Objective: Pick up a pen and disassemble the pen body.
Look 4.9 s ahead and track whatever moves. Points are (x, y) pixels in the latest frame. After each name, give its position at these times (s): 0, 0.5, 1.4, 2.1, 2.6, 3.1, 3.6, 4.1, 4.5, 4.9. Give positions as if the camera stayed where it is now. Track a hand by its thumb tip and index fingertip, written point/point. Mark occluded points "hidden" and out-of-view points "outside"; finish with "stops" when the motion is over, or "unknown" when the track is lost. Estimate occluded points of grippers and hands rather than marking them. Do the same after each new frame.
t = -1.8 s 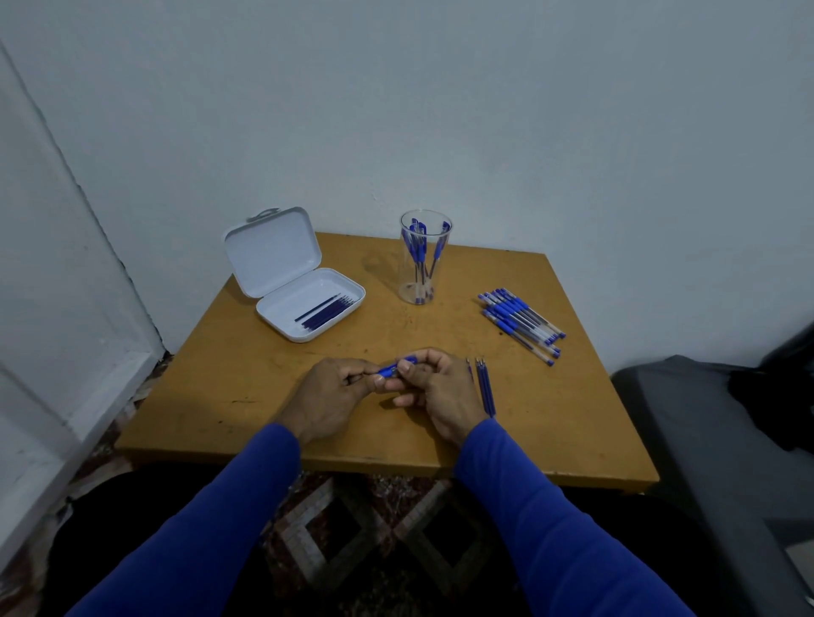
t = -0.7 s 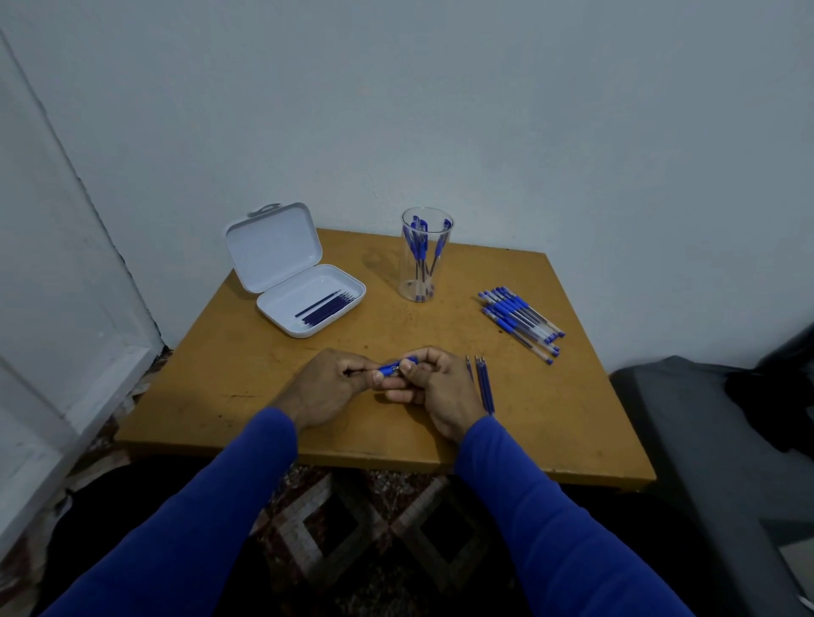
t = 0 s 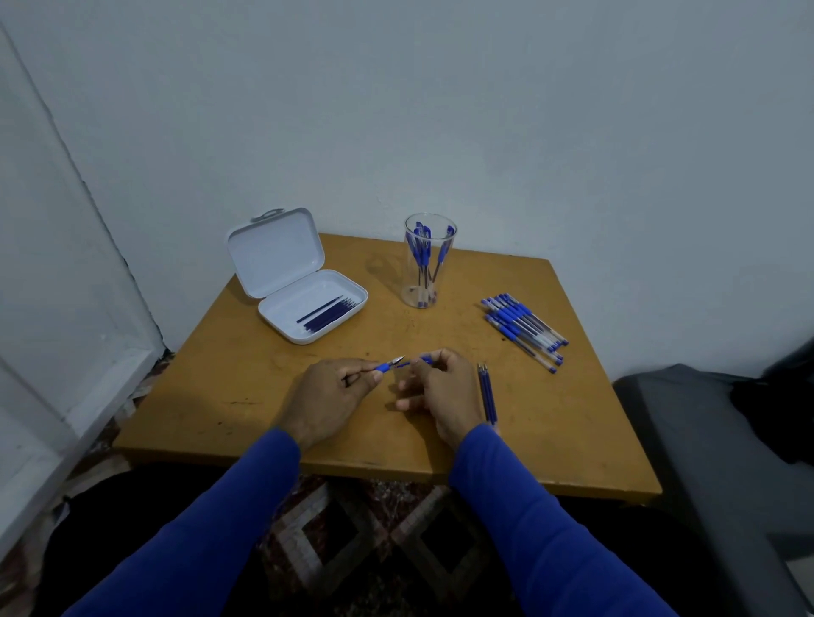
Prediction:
blue and clear pen cap: (418, 361) (402, 361) (409, 355) stops
right hand: (414, 358)/(412, 360) (415, 360)/(413, 358) (403, 378)/(402, 353) (402, 370)/(398, 370) (409, 378)/(404, 357) (406, 362)/(401, 367) (412, 360)/(410, 355) (409, 363)/(407, 352) (407, 365)/(400, 372) (408, 361)/(414, 360)

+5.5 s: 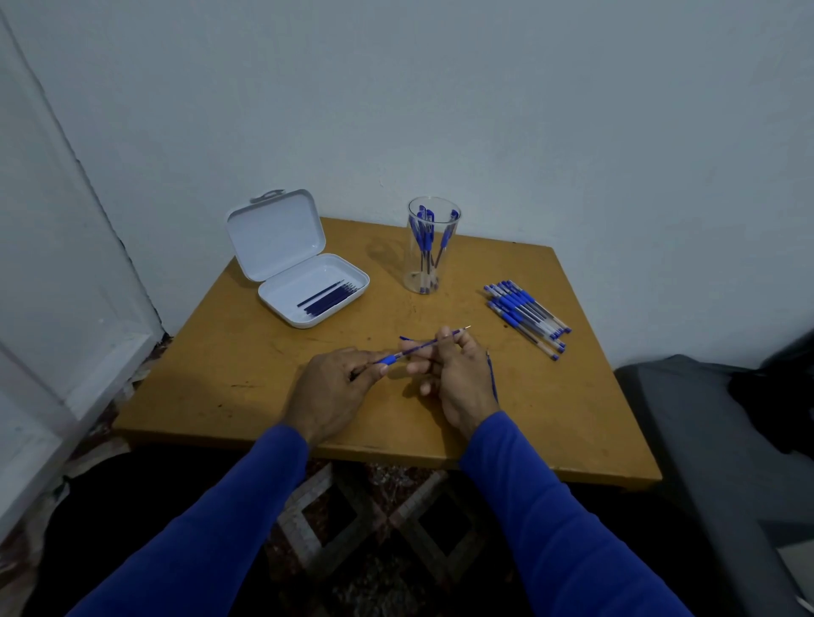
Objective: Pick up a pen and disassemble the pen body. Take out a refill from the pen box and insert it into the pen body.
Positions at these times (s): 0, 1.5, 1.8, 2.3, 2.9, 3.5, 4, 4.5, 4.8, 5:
clear pen with blue grip: (371, 365) (379, 361) (378, 362) (378, 360) (303, 315) (243, 311) (242, 310) (292, 327) (345, 343) (375, 354)
blue ink refill: (425, 345) (465, 362) (478, 358) (479, 355) (460, 351) (460, 351) (460, 351) (460, 351) (460, 351) hidden
blue ink refill: hidden hidden hidden hidden hidden hidden hidden (330, 296) (388, 294) (437, 301)
left hand: (384, 363)/(390, 349) (389, 357)/(386, 345) (389, 357)/(386, 346) (388, 355)/(384, 343) (315, 312)/(313, 301) (244, 308)/(245, 292) (244, 310)/(244, 296) (298, 328)/(297, 311) (351, 344)/(353, 326) (380, 354)/(385, 337)
right hand: (442, 327)/(434, 335) (454, 362)/(468, 361) (470, 364)/(473, 361) (472, 359)/(476, 359) (358, 303)/(357, 308) (313, 294)/(304, 293) (305, 291)/(291, 278) (342, 295)/(326, 295) (385, 315)/(380, 317) (418, 317)/(413, 327)

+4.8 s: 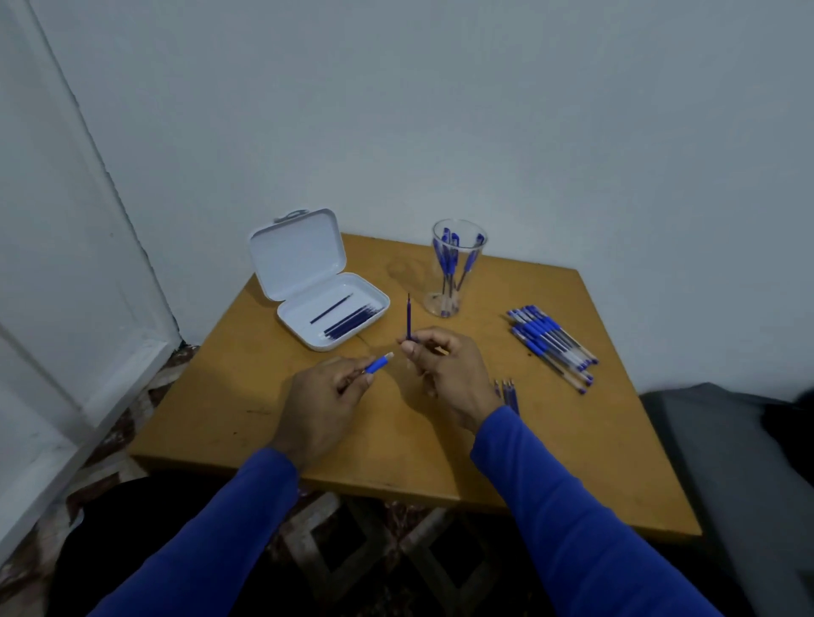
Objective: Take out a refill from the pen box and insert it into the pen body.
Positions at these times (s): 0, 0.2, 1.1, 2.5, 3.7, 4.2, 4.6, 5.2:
clear pen with blue grip: (364, 371) (394, 384) (413, 389) (412, 394) (406, 384) (406, 394) stops
blue ink refill: (410, 322) (461, 332) (492, 346) (487, 357) hidden hidden hidden hidden
left hand: (370, 373)/(372, 353) (400, 385)/(405, 366) (420, 391)/(425, 372) (417, 395)/(423, 376) (412, 385)/(415, 364) (412, 393)/(419, 374) stops
right hand: (406, 344)/(401, 345) (440, 347)/(435, 357) (475, 350)/(467, 359) (467, 363)/(459, 371) (433, 378)/(429, 373) (459, 373)/(452, 369) (457, 379)/(449, 377) (451, 368)/(446, 379)

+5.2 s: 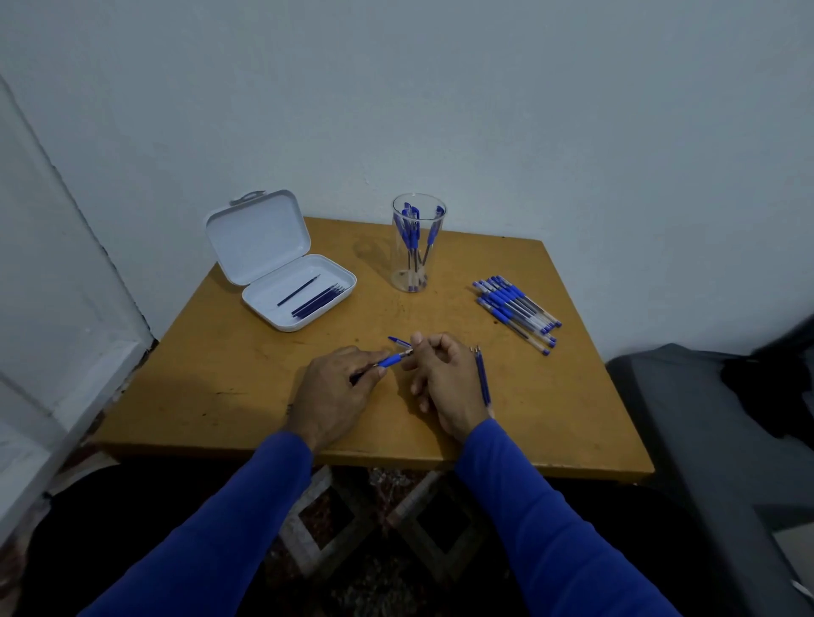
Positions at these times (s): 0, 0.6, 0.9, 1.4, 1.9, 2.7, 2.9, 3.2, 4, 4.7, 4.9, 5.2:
blue and clear pen cap: (401, 341) (401, 341) (401, 341) (401, 341) (401, 341) (401, 341) (401, 341) (399, 340) (424, 333) (406, 344) stops
right hand: (417, 337)/(412, 348) (420, 326)/(414, 361) (413, 352)/(406, 351) (414, 352)/(409, 346) (411, 340)/(406, 345) (407, 350)/(403, 359) (419, 339)/(414, 330) (413, 340)/(411, 335) (428, 336)/(427, 325) (410, 346)/(405, 330) stops

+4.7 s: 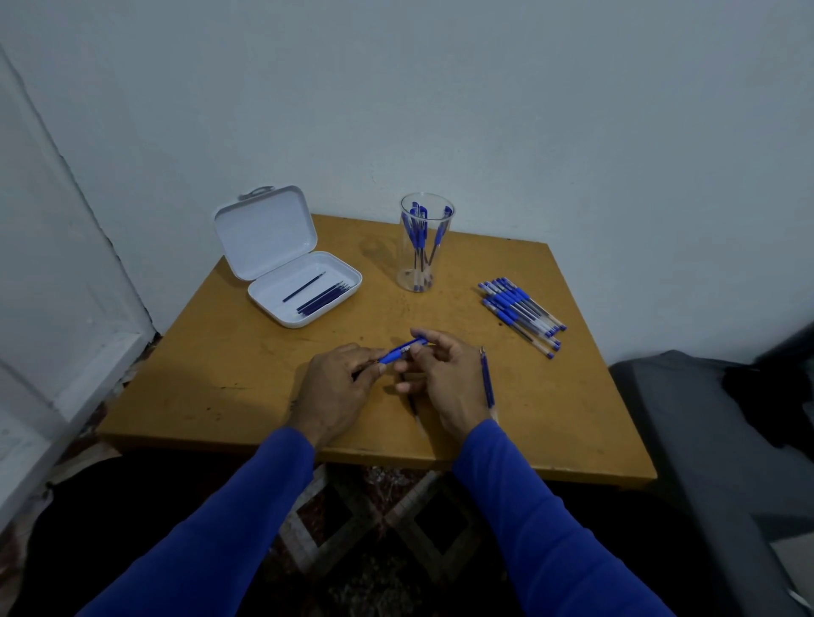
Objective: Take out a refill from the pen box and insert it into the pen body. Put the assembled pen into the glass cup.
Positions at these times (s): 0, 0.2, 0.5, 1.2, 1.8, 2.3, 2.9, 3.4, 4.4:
clear pen with blue grip: (375, 363) (375, 363) (376, 365) (376, 367) (379, 363) (412, 360) (421, 359) (418, 313) (433, 238)
blue and clear pen cap: (413, 343) (413, 344) (412, 348) (409, 349) (413, 343) (445, 344) (453, 344) (449, 289) hidden
blue ink refill: (412, 403) (399, 403) (399, 407) (399, 407) (425, 404) hidden hidden hidden (474, 395)
left hand: (381, 363)/(386, 345) (381, 363)/(382, 343) (381, 365)/(382, 349) (380, 366)/(381, 350) (385, 363)/(385, 347) (415, 360)/(415, 343) (423, 360)/(423, 343) (420, 316)/(421, 302) (427, 315)/(418, 305)
right hand: (416, 346)/(411, 330) (416, 346)/(409, 330) (416, 350)/(409, 335) (413, 353)/(406, 338) (407, 349)/(416, 323) (457, 365)/(463, 318) (467, 364)/(478, 320) (432, 292)/(445, 270) (436, 193)/(431, 189)

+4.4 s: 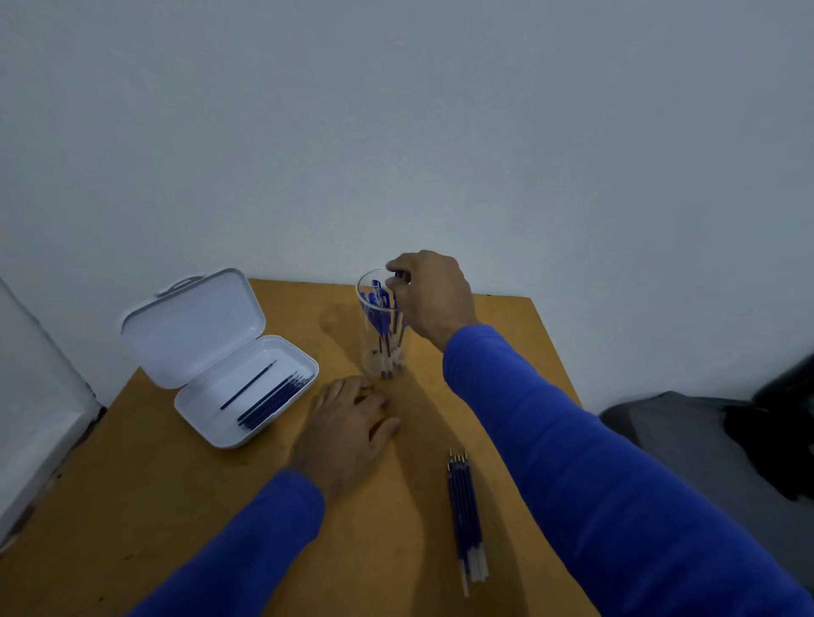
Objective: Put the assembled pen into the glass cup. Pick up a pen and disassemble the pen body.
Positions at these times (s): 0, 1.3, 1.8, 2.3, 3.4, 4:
clear pen with blue grip: hidden (494, 410) (489, 411) (425, 433) (333, 521) (331, 521)
blue and clear pen cap: hidden (473, 391) (469, 393) (414, 390) (374, 485) (375, 489)
left hand: (395, 416)/(386, 397) (456, 419)/(449, 394) (455, 418)/(450, 396) (402, 427)/(405, 407) (342, 509)/(352, 479) (345, 509)/(351, 511)
right hand: (398, 274)/(393, 266) (500, 392)/(499, 388) (495, 392)/(497, 386) (418, 422)/(421, 392) (360, 493)/(360, 480) (364, 492)/(358, 485)

